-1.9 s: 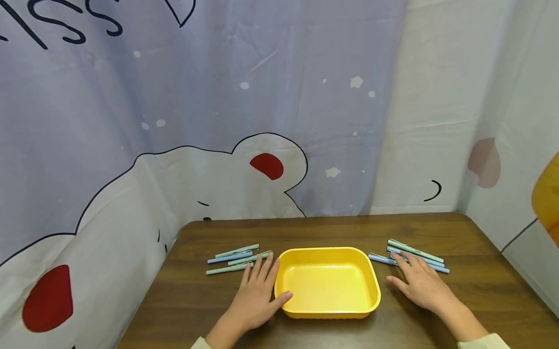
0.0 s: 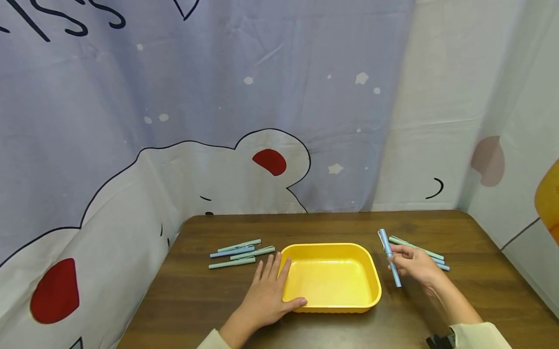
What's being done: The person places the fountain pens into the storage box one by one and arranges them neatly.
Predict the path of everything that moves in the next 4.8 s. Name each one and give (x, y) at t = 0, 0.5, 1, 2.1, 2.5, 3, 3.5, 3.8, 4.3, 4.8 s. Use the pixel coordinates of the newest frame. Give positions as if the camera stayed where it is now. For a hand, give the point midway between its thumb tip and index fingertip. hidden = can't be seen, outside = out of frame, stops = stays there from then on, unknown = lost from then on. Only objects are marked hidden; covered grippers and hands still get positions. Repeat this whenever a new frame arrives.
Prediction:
blue fountain pen: (390, 258) (382, 263) (369, 267) (339, 272) (331, 275) (320, 277) (310, 279) (306, 279) (299, 280) (296, 280)
right hand: (384, 252) (374, 255) (362, 257) (333, 264) (325, 266) (315, 271) (306, 274) (301, 275) (295, 277) (292, 276)

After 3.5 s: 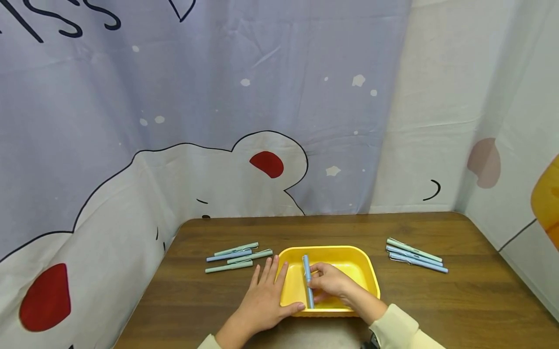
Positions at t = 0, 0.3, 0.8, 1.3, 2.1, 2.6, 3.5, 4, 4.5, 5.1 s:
blue fountain pen: (308, 282) (304, 283) (297, 283) stops
right hand: (304, 278) (299, 279) (293, 280) (290, 279) (292, 279) (299, 279) (325, 271) (356, 262) (377, 262) (393, 264)

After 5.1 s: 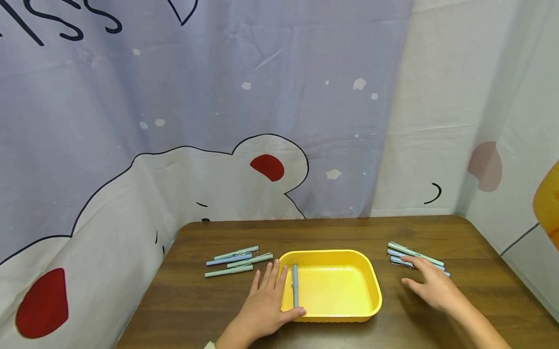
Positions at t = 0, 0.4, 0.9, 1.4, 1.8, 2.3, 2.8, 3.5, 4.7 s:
blue fountain pen: (420, 267) (420, 267) (420, 267) (420, 267) (419, 269) (415, 274) (413, 279) (411, 279) (393, 279)
right hand: (395, 268) (402, 268) (405, 269) (406, 270) (406, 268) (405, 272) (402, 274) (398, 269) (383, 268)

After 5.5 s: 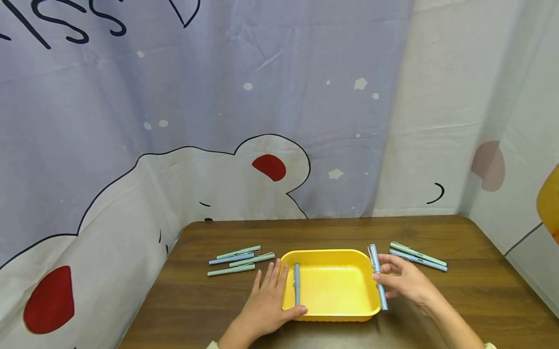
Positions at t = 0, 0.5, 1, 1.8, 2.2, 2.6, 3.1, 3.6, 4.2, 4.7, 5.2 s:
blue fountain pen: (378, 277) (368, 276) (358, 276) (338, 279) (332, 282) (326, 283) (319, 284) (312, 286) (308, 288) stops
right hand: (369, 265) (359, 263) (347, 264) (330, 268) (324, 270) (318, 273) (312, 275) (305, 278) (300, 282) stops

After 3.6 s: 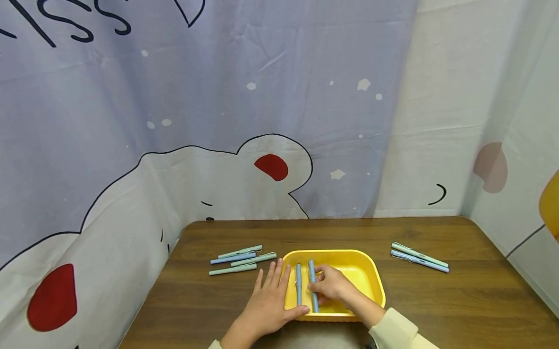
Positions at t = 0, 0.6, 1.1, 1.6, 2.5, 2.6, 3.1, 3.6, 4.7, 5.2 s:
right hand: (307, 278) (302, 281) (302, 280) (302, 281) (321, 275) (323, 275) (341, 268) (363, 264) (397, 264) (402, 262)

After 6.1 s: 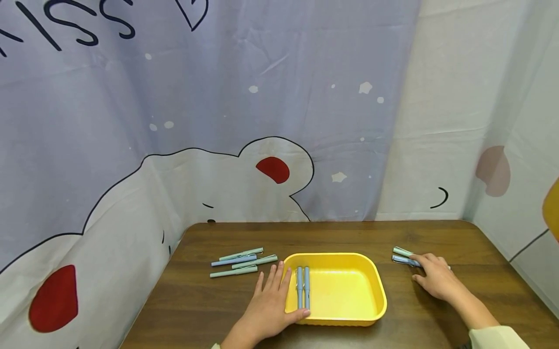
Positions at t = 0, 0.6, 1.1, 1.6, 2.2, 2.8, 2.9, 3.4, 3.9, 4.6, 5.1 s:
blue fountain pen: (421, 266) (421, 275) (418, 273) (411, 274) (393, 277) (373, 277) (369, 277) (353, 278) (344, 280) (333, 284) (328, 286)
right hand: (406, 264) (409, 270) (409, 270) (397, 265) (381, 262) (362, 259) (359, 259) (345, 261) (335, 265) (324, 270) (320, 274)

